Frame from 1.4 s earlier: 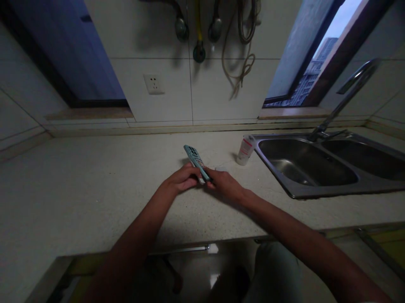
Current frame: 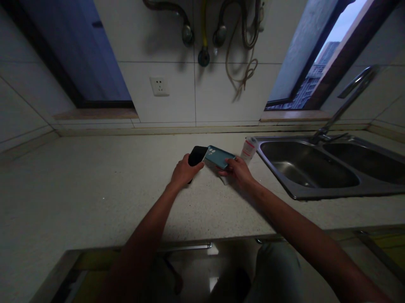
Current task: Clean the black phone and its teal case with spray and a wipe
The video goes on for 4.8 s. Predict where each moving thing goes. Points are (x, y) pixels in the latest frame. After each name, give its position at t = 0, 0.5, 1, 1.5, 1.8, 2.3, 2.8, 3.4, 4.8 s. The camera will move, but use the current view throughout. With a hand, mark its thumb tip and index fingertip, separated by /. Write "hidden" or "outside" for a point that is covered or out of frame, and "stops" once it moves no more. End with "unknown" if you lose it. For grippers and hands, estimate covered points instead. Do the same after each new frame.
black phone: (195, 160) (190, 156) (187, 160) (177, 163) (174, 164) (171, 164) (171, 164) (169, 168) (169, 168)
teal phone case: (220, 158) (215, 161) (214, 163) (214, 164) (209, 168) (202, 176) (201, 181) (196, 171) (200, 176)
left hand: (204, 164)/(194, 160) (199, 157)/(187, 154) (197, 160)/(183, 157) (186, 166)/(172, 162) (183, 166)/(168, 163) (178, 165)/(165, 164) (180, 163)/(167, 160) (194, 157)/(194, 158) (196, 164)/(197, 162)
right hand: (225, 160)/(226, 158) (222, 162)/(224, 160) (221, 163)/(225, 158) (218, 165)/(224, 160) (216, 168)/(221, 163) (211, 183)/(210, 171) (209, 190)/(208, 171) (208, 180)/(207, 168) (220, 171)/(220, 176)

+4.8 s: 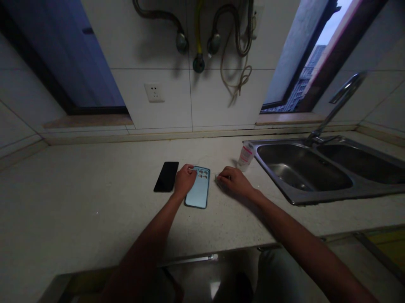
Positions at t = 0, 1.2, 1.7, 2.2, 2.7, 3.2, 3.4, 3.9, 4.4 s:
small grey-white wipe: (218, 178) (218, 178) (218, 178) (220, 179) (218, 176) (217, 173) (214, 178) (213, 181) (207, 177)
left hand: (194, 171)/(195, 168) (193, 171)/(194, 168) (195, 173)/(197, 174) (193, 173)/(194, 175) (192, 171)/(193, 167) (216, 179)/(211, 163) (217, 178)/(212, 164) (212, 176)/(203, 179) (202, 171)/(197, 172)
right hand: (219, 177)/(219, 183) (223, 179)/(222, 178) (224, 177)/(223, 181) (227, 175)/(226, 178) (221, 174)/(222, 176) (218, 175)/(222, 172) (220, 176)/(220, 170) (223, 172)/(221, 169) (265, 149)/(269, 147)

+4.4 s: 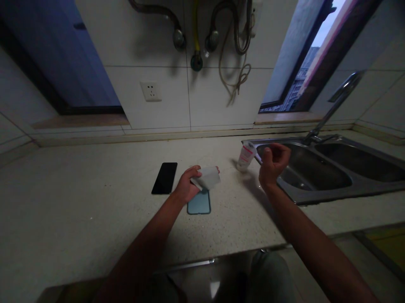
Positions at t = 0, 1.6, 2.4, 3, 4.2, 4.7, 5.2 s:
small grey-white wipe: (208, 178) hidden hidden (207, 180) (206, 180) (203, 186) (204, 187)
clear cleaner bottle with pink label: (246, 157) (225, 168) (236, 164) (261, 151) (232, 170) (238, 160) (232, 169)
left hand: (201, 172)/(196, 173) (206, 168)/(210, 174) unknown
right hand: (265, 148)/(270, 146) (230, 163)/(226, 165) (248, 154)/(241, 156) (251, 153)/(252, 147) (222, 178)/(224, 171) (244, 153)/(239, 156) (223, 174)/(225, 164)

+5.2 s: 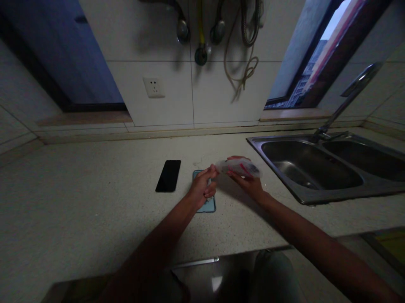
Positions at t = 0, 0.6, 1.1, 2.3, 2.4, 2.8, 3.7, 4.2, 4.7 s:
teal phone case: (206, 199) (206, 199) (206, 199) (206, 199) (206, 199) (206, 193) (214, 193) (219, 193) (223, 202)
small grey-white wipe: (208, 185) (203, 180) (203, 169) (226, 171) (230, 170) (226, 176) (226, 174) (224, 176) (212, 176)
clear cleaner bottle with pink label: (238, 167) (256, 152) (252, 154) (252, 158) stops
left hand: (218, 164)/(218, 172) (208, 160)/(211, 160) (203, 175)/(202, 157) (210, 171)/(208, 160) (205, 172)/(201, 166) (197, 175)/(195, 179) (201, 162)/(218, 169) (202, 165)/(219, 170) (207, 168)/(222, 172)
right hand: (228, 173)/(230, 162) (243, 153)/(246, 154) (243, 156)/(251, 149) (228, 165)/(229, 169) (230, 163)/(232, 169) (220, 172)/(224, 171) (230, 165)/(233, 154) (224, 171)/(222, 168) (220, 180)/(215, 175)

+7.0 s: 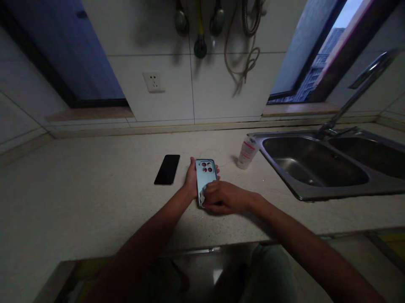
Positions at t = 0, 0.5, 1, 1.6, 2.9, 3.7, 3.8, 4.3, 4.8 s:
teal phone case: (206, 179) (207, 184) (217, 195) (207, 181) (210, 182) (201, 174) (200, 173) (205, 178) (212, 192)
small grey-white wipe: (203, 194) (211, 180) (212, 172) (215, 185) (217, 160) (196, 185) (194, 189) (208, 168) hidden
left hand: (193, 158)/(214, 162) (198, 158)/(214, 163) (209, 161)/(225, 171) (196, 154)/(211, 162) (198, 155)/(212, 161) (187, 158)/(206, 158) (184, 160)/(202, 158) (191, 159)/(207, 158) (203, 159)/(222, 169)
right hand: (207, 208)/(206, 211) (216, 187)/(217, 186) (215, 171)/(210, 170) (214, 173)/(213, 173) (218, 167)/(215, 158) (208, 199)/(192, 196) (210, 202)/(194, 201) (216, 179)/(205, 172) (216, 174)/(205, 163)

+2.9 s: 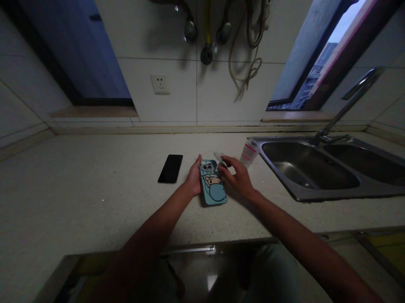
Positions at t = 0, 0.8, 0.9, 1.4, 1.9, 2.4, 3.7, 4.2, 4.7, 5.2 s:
black phone: (170, 168) (170, 168) (170, 168) (170, 168) (170, 168) (170, 168) (170, 168) (170, 168) (173, 167) (187, 166)
teal phone case: (213, 182) (204, 175) (202, 174) (207, 179) (214, 191) (214, 185) (215, 182) (221, 178) stops
small grey-white wipe: (220, 161) (200, 183) (198, 187) (211, 168) hidden hidden (222, 171) hidden hidden hidden
left hand: (202, 156)/(215, 162) (190, 159)/(209, 159) (187, 160)/(205, 159) (194, 159)/(210, 159) (207, 159)/(224, 170) (194, 156)/(217, 161) (197, 158)/(212, 160) (193, 158)/(190, 154) (182, 166)/(169, 160) (190, 155)/(194, 156)
right hand: (221, 167)/(218, 159) (211, 198)/(197, 194) (213, 201)/(198, 199) (218, 179)/(208, 172) (219, 174)/(209, 164) (216, 187)/(202, 178) (221, 168)/(222, 175) (223, 169)/(231, 178) (226, 168)/(228, 174) (222, 166)/(223, 171)

